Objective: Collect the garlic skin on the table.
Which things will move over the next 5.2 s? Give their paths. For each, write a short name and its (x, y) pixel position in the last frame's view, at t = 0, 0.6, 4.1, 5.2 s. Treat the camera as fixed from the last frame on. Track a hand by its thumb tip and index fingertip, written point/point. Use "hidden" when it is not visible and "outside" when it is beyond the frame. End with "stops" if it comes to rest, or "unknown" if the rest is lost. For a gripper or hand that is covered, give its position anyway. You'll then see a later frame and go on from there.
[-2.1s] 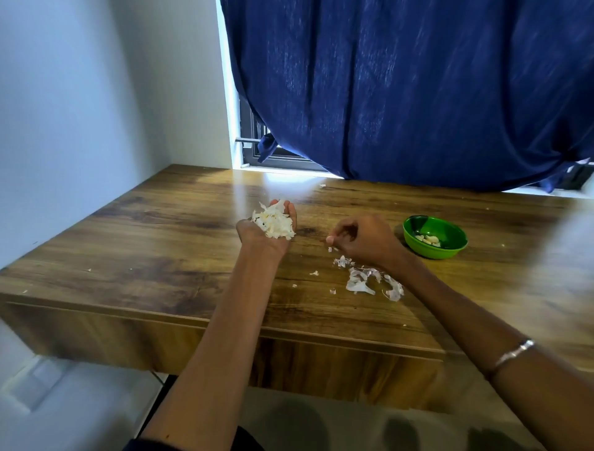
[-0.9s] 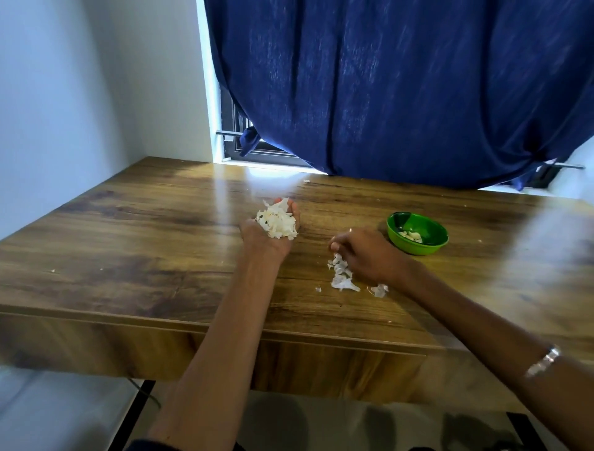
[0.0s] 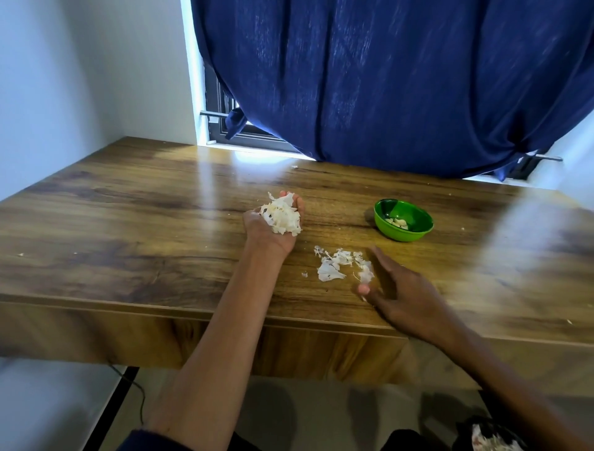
bunch of white garlic skins: (281, 215) (278, 216) (303, 221) (303, 218)
left hand: (267, 209)/(288, 191) (264, 208)/(285, 190) (280, 213)/(301, 204) (278, 215)/(298, 204)
right hand: (357, 286)/(370, 243) (314, 259)/(304, 250) (302, 202)/(298, 162) (294, 196)/(302, 140)

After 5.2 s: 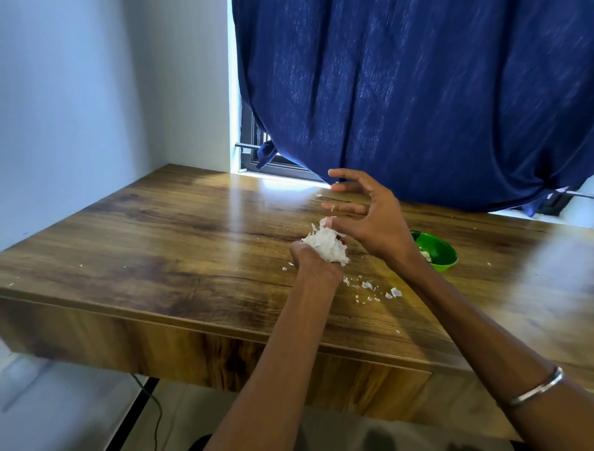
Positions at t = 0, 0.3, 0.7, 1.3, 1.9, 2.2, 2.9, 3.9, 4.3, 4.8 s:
bunch of white garlic skins: (327, 245) (325, 243) (325, 244) (320, 244) (312, 243) (285, 238) (265, 231) (298, 241) (302, 244) (303, 246)
garlic skin scraps: (372, 290) (372, 290) (372, 290) (372, 290) (372, 290) (372, 290) (372, 290) (368, 294) (368, 292) (391, 307)
left hand: (304, 240)/(323, 231) (304, 239)/(328, 221) (302, 238)/(323, 224) (298, 238)/(320, 224) (288, 236)/(306, 234) (272, 230)/(290, 216) (250, 226)/(268, 209) (285, 237)/(303, 221) (286, 240)/(307, 224) (288, 242)/(308, 227)
right hand: (322, 224)/(331, 174) (331, 209)/(334, 171) (323, 230)/(324, 178) (323, 224)/(316, 175) (314, 230)/(316, 169) (333, 208)/(333, 179) (296, 275)/(287, 267) (385, 298)/(367, 274) (353, 294)/(347, 275) (394, 313)/(380, 302)

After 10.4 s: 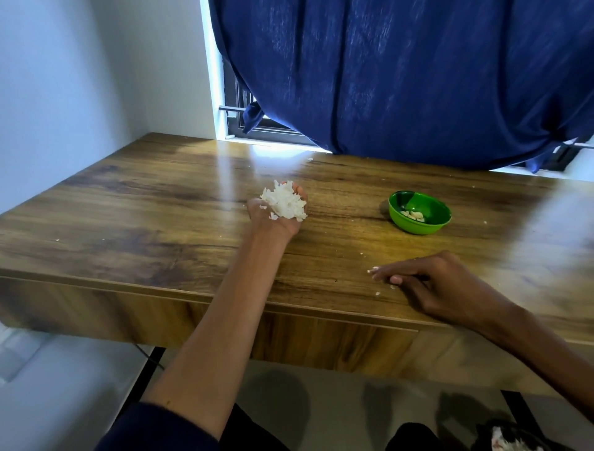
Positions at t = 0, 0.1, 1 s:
bunch of white garlic skins: hidden (285, 203) (297, 208)
garlic skin scraps: (382, 280) (392, 275) (366, 253)
right hand: (396, 279)/(374, 273) (410, 276)/(391, 268) (371, 252)/(361, 242)

